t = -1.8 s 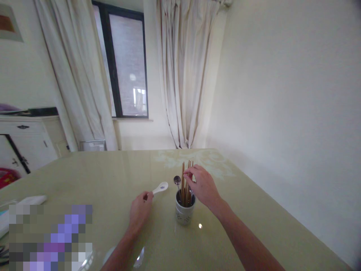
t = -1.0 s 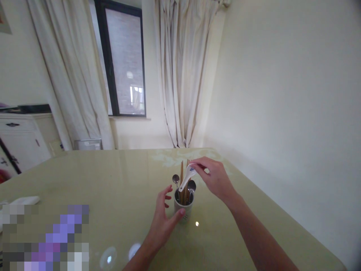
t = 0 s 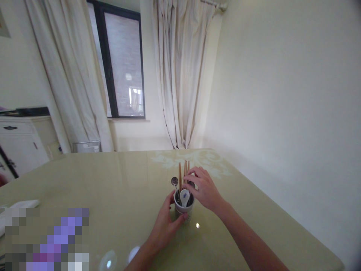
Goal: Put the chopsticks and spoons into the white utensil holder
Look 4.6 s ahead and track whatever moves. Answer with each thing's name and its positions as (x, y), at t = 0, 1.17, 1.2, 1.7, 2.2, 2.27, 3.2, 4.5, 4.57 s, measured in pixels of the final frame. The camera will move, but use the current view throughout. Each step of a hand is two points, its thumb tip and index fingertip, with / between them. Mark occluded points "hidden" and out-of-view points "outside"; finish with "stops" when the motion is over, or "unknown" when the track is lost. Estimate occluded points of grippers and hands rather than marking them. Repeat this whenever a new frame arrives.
white utensil holder: (183, 208) (182, 210) (182, 210) (182, 210) (194, 195) (196, 192) (205, 186) (202, 186) (201, 187)
left hand: (185, 213)/(176, 191) (177, 212)/(166, 198) (174, 208)/(164, 201) (161, 196)/(153, 211) (163, 197)/(155, 211) (164, 197)/(155, 211) (168, 203)/(169, 213) (171, 209)/(174, 210) (171, 209)/(174, 210)
right hand: (183, 182)/(183, 181) (191, 183)/(192, 187) (191, 184)/(192, 187) (188, 211)/(181, 190) (190, 200)/(192, 184) (193, 196)/(195, 181) (209, 179)/(211, 177) (197, 181)/(204, 176) (197, 182)/(203, 177)

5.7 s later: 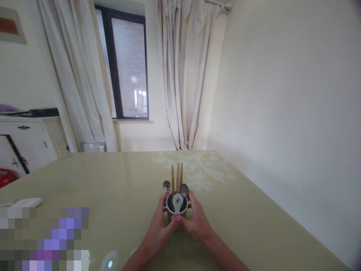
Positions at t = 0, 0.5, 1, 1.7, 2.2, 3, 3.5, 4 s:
white utensil holder: (177, 209) (177, 210) (178, 213) (178, 214) (176, 217) stops
left hand: (177, 213)/(169, 193) (177, 213)/(169, 192) (177, 215)/(172, 194) (175, 219)/(172, 195) (162, 206)/(166, 195) (169, 201)/(170, 193) (168, 200)/(169, 193) (168, 173)/(172, 176)
right hand: (173, 217)/(177, 193) (175, 217)/(177, 191) (175, 217)/(176, 197) (173, 223)/(174, 195) (173, 224)/(174, 194) (186, 200)/(181, 192) (188, 194)/(180, 194) (187, 194)/(181, 199)

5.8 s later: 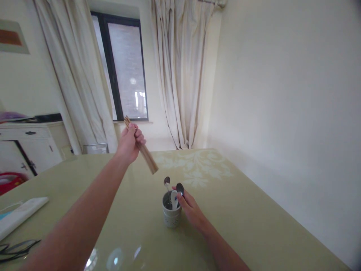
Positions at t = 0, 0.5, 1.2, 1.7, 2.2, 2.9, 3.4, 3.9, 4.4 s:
small metal spoon: (168, 186) (168, 186) (167, 185) (143, 161) (187, 181) (121, 184) (118, 194) (119, 192) (131, 189)
large metal spoon: (180, 190) (180, 189) (180, 190) (183, 190) (196, 184) (128, 184) (122, 190) (122, 191) (135, 188)
bunch of wooden chopsticks: (141, 145) (140, 206) stops
left hand: (136, 123)/(139, 130) (150, 180)/(149, 180) (174, 187)/(172, 190) (147, 161)/(150, 159) (187, 184)/(190, 195) (123, 187)/(125, 191) (116, 198)/(117, 198) (119, 198)/(117, 196) (133, 195)/(135, 199)
right hand: (178, 193)/(172, 188) (180, 192)/(173, 188) (179, 190)/(176, 190) (185, 187)/(180, 187) (194, 183)/(190, 184) (180, 191)/(178, 185) stops

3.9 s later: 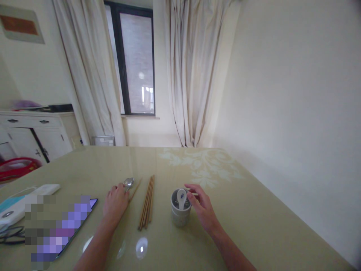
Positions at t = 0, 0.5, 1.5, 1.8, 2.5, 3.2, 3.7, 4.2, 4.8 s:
white ceramic spoon: (182, 199) (182, 199) (182, 199) (182, 200) (185, 189) (156, 183) (152, 189) (151, 188) (127, 185)
small metal spoon: (127, 185) (139, 184) (136, 183) stops
large metal spoon: (130, 184) (142, 183) (139, 182) stops
bunch of wooden chopsticks: (147, 202) (147, 202) (142, 190) (137, 197) stops
left hand: (125, 191)/(124, 189) (140, 190)/(141, 193) (142, 192)/(141, 191) (166, 192)/(168, 183) (175, 202)/(173, 186) (150, 186)/(153, 182) (145, 193)/(148, 188) (149, 193)/(151, 192) (124, 193)/(125, 189)
right hand: (189, 192)/(185, 187) (190, 192)/(185, 186) (184, 203)/(180, 192) (183, 205)/(179, 193) (206, 196)/(197, 180) (188, 197)/(187, 183) (188, 197)/(184, 186) stops

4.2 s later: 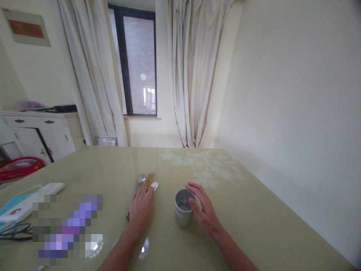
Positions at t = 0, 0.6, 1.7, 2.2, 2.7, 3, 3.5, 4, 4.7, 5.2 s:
white ceramic spoon: (153, 187) (129, 185) stops
bunch of wooden chopsticks: (142, 192) (142, 192) (145, 185) stops
wooden chopstick: hidden hidden hidden hidden hidden hidden (191, 188) (190, 174) (183, 185) (183, 185)
left hand: (151, 192)/(152, 192) (126, 192)/(128, 189) (146, 192)/(146, 194) (149, 193)/(150, 195) (148, 195)/(151, 198) (143, 193)/(151, 189) (172, 207)/(178, 198) (148, 193)/(147, 192) (153, 181)/(152, 185) (154, 180)/(153, 184)
right hand: (190, 198)/(185, 187) (191, 197)/(185, 187) (191, 200)/(185, 187) (190, 200)/(186, 185) (188, 199)/(184, 187) (189, 198)/(185, 187) (192, 184)/(186, 183) (190, 161)/(188, 166) (182, 175)/(184, 182) (182, 176)/(182, 181)

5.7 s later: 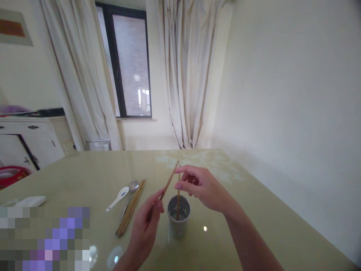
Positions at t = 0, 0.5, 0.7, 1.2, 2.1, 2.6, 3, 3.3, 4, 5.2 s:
wooden chopstick: (168, 186) (198, 173) (192, 184) (184, 190) stops
wooden chopstick: hidden hidden hidden hidden (148, 185) (168, 191) (195, 172) (183, 186) (184, 189) (185, 191)
left hand: (160, 202)/(163, 191) (134, 193)/(132, 195) (135, 199)/(134, 202) (137, 199)/(136, 205) (147, 188)/(144, 193) (161, 197)/(162, 204) (136, 196)/(136, 195) (136, 200)/(135, 202) (136, 201)/(136, 205) (142, 196)/(140, 202)
right hand: (174, 181)/(174, 177) (206, 155)/(206, 161) (195, 167)/(193, 170) (186, 178)/(185, 180) (183, 177)/(182, 182) (178, 168)/(178, 173) (209, 150)/(210, 154) (185, 166)/(186, 169) (187, 171)/(186, 176) (190, 168)/(193, 175)

